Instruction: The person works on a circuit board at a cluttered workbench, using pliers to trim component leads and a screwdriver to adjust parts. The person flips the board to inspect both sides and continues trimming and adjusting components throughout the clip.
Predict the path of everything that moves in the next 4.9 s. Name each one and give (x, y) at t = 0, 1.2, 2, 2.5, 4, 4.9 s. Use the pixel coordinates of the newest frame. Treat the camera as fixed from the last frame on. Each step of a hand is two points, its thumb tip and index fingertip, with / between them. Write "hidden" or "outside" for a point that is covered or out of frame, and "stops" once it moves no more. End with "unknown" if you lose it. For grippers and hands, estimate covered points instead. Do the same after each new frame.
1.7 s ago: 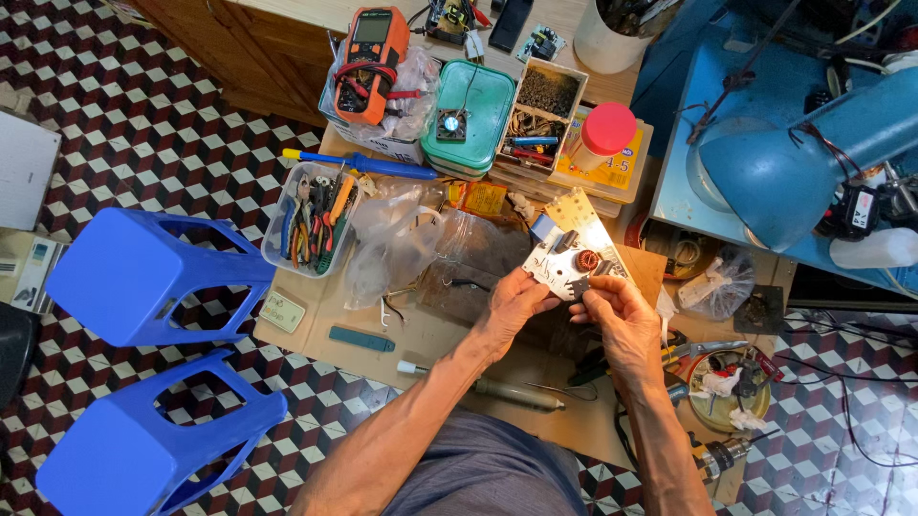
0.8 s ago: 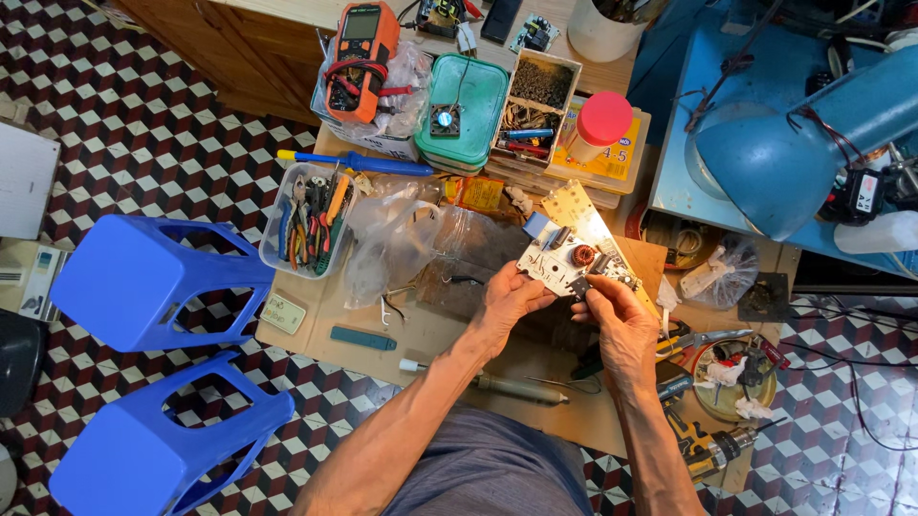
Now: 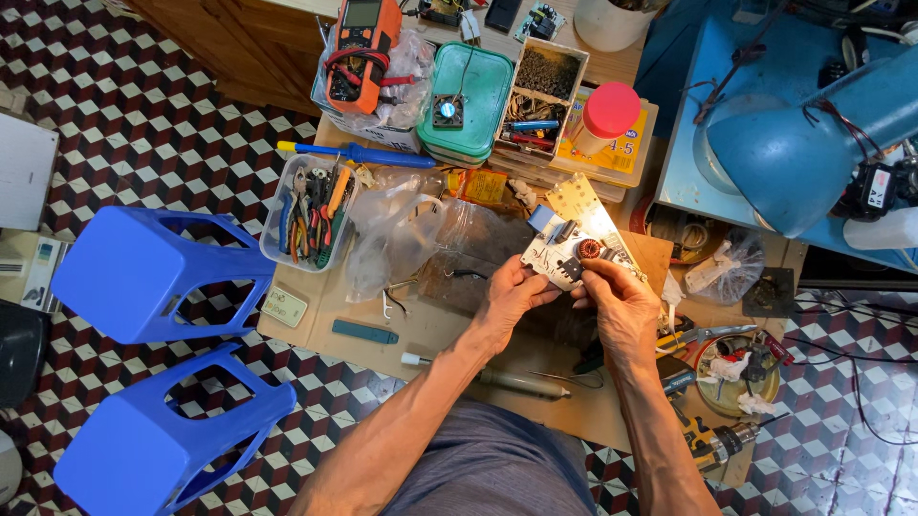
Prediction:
white circuit board with copper coil: (574, 249) (570, 247) (570, 248) (570, 250) (593, 271) (600, 281)
long yellow display circuit board: (600, 229) (600, 229) (600, 229) (600, 229) (600, 229) (644, 261)
small black component with metal leads: (572, 268) (561, 265) (562, 264) (564, 267) (576, 289) (601, 308)
left hand: (543, 275)/(548, 259) (546, 274)/(548, 257) (546, 275)/(554, 264) (548, 268)/(552, 265) (557, 296)/(558, 303) (551, 273)/(554, 243)
right hand: (589, 274)/(584, 261) (578, 263)/(572, 255) (577, 263)/(574, 256) (576, 265)/(576, 256) (605, 293)/(589, 289) (632, 292)/(608, 292)

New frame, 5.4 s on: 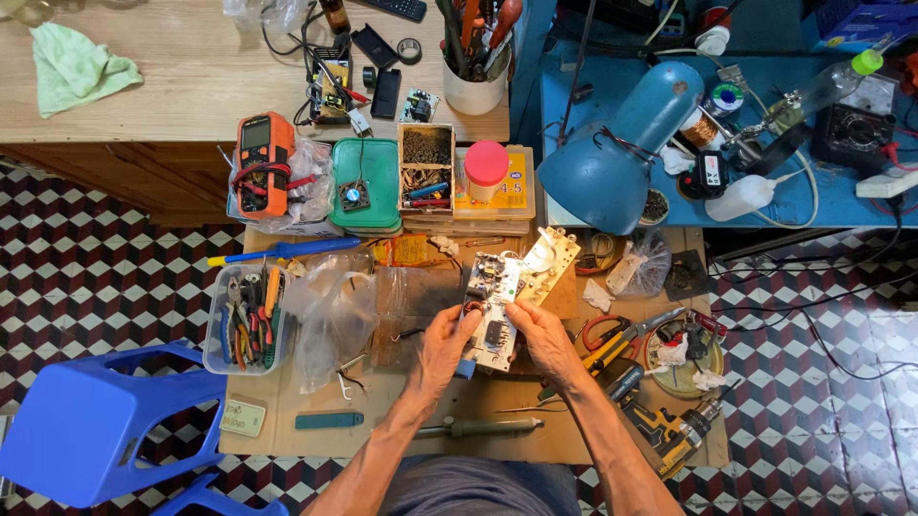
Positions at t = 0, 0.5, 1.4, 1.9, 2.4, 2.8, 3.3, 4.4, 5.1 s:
white circuit board with copper coil: (489, 310) (471, 317) (483, 320) (489, 315) (479, 312) (486, 315) (458, 313) (422, 331) (468, 319)
long yellow display circuit board: (536, 275) (537, 282) (532, 273) (538, 274) (538, 287) (531, 285) (519, 295) (550, 316) (637, 339)
left hand: (474, 314)/(472, 308) (471, 330)/(479, 321) (480, 342)/(469, 336) (482, 342)/(468, 333) (473, 335)/(462, 309) (479, 337)/(470, 317) (455, 327)/(444, 320) (424, 346)/(423, 332) (474, 332)/(472, 322)
right hand: (510, 307)/(494, 314) (499, 313)/(481, 323) (517, 295)/(522, 275) (517, 290)/(520, 281) (508, 289)/(519, 285) (526, 291)/(529, 292) (519, 287)/(525, 285) (537, 356)/(528, 357) (612, 351)/(612, 344)

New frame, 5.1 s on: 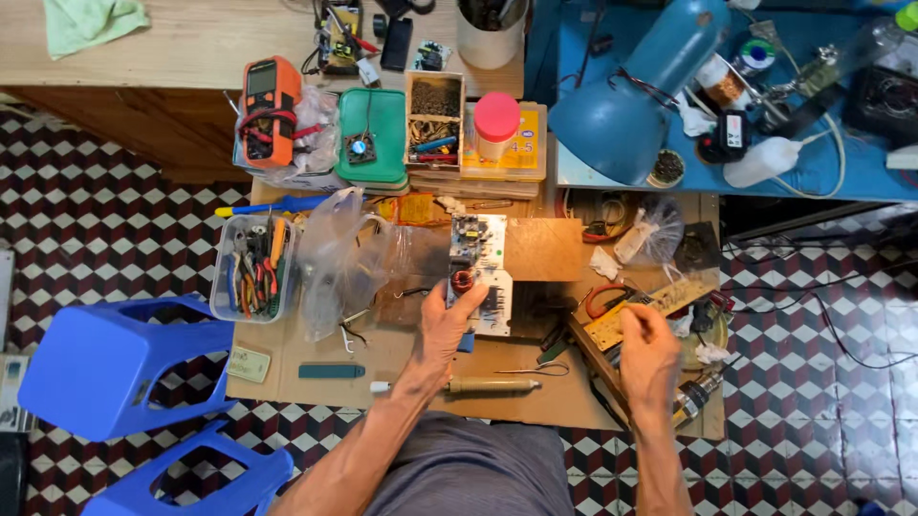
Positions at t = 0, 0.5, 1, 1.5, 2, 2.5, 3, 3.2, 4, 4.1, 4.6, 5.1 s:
white circuit board with copper coil: (478, 275) (510, 225) (505, 212) (498, 214) (496, 217) (498, 221) stops
long yellow display circuit board: (653, 307) (640, 282) stops
small black component with metal leads: hidden (533, 249) (546, 221) (550, 218) (548, 217) (557, 219) (560, 218) (559, 219) (557, 223) (556, 223) (561, 226) (560, 230)
left hand: (482, 288)/(481, 279) (521, 252)/(515, 238) (522, 236)/(523, 223) (517, 233)/(515, 217) (515, 234)/(515, 216) (517, 239)/(515, 221) (515, 239)/(513, 224) (515, 238)/(513, 225) (516, 240)/(515, 225) stops
right hand: (625, 316)/(626, 309) (526, 263)/(536, 233) (548, 230)/(551, 210) (556, 224)/(563, 218) (555, 224)/(563, 219) (563, 227)/(571, 226) (564, 227)/(571, 226) (565, 228)/(572, 226) (565, 231)/(571, 230) (565, 231)/(570, 230) (572, 230)/(571, 231) (575, 232)/(568, 232)

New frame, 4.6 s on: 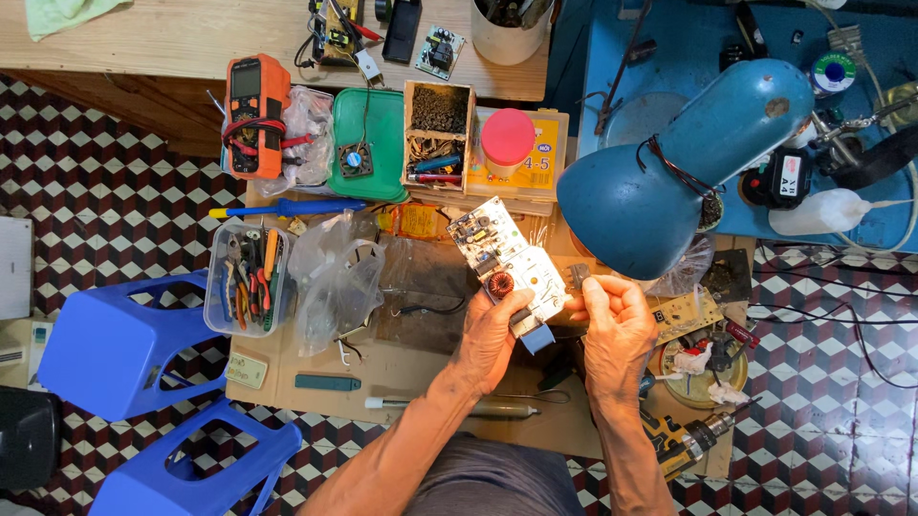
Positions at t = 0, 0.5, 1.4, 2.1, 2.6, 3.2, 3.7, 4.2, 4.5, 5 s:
small black component with metal leads: (578, 274) (577, 276) (576, 275) (565, 281) (561, 291) (560, 296) (547, 289) hidden hidden hidden
right hand: (591, 282)/(589, 279) (594, 283)/(586, 279) (591, 285)/(589, 280) (578, 292)/(582, 287) (565, 306)/(573, 297) (557, 310)/(578, 291) (542, 304)/(556, 277) (543, 302)/(555, 276) (541, 304)/(551, 280) (538, 310)/(553, 285)

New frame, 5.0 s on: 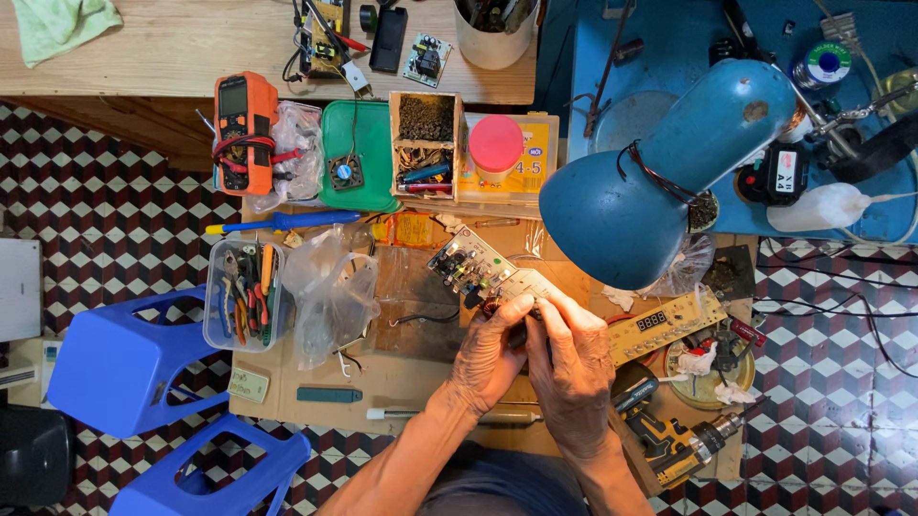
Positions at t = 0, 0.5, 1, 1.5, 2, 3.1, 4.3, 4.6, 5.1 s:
white circuit board with copper coil: (489, 277) (502, 281) (509, 282) (525, 280) (537, 272) (506, 252) stops
small black component with metal leads: hidden hidden hidden hidden (528, 317) (487, 314) (456, 390) (460, 418) (435, 409)
left hand: (521, 307)/(519, 288) (520, 293)/(520, 278) (515, 296)/(521, 280) (522, 316)/(490, 270) (537, 333)/(536, 298) (490, 331)/(480, 302) (461, 403)/(449, 377) (464, 432)/(448, 408) (505, 420)/(490, 394)
right hand: (531, 321)/(543, 296) (545, 322)/(556, 304) (538, 331)/(526, 310) (550, 340)/(539, 314) (556, 338)/(552, 308) (634, 356)/(638, 338) (670, 347)/(663, 336) (639, 327)/(638, 324) (686, 334)/(676, 334)

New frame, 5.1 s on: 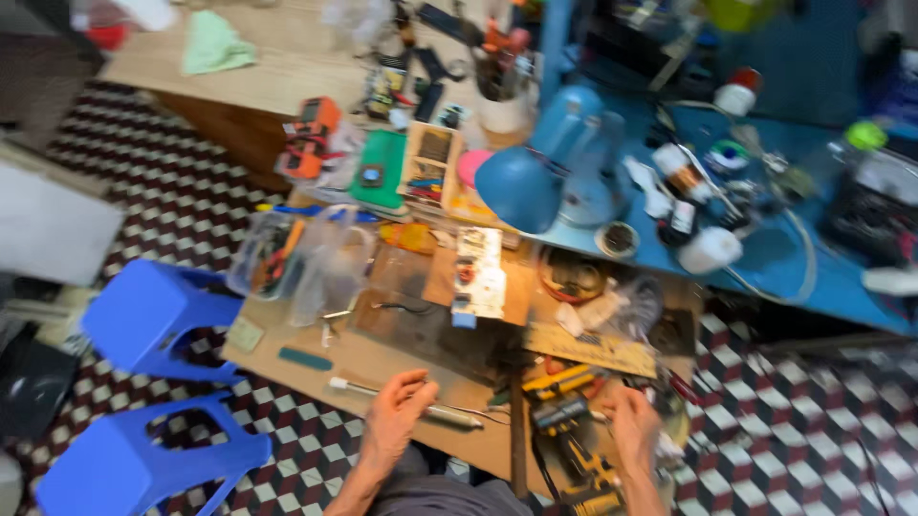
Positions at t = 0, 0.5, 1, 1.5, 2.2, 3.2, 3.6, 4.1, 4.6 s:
small black component with metal leads: (375, 368) (358, 356) (229, 304) (187, 308) (241, 218) (437, 242) (432, 241) stops
needle-nose pliers with red and black handles: hidden hidden hidden hidden (288, 313) (428, 299) (417, 293) stops
left hand: (430, 391)/(426, 375) (360, 357)/(365, 346) (227, 304)/(235, 301) (185, 306)/(194, 301) (235, 224)/(251, 212) (435, 250)/(443, 242) (432, 248)/(439, 237) stops
right hand: (618, 392)/(611, 394) (464, 340)/(460, 334) (250, 271)/(257, 269) (275, 262)/(294, 255) (276, 313)/(290, 298) (422, 299)/(415, 304) (408, 299)/(400, 301) stops

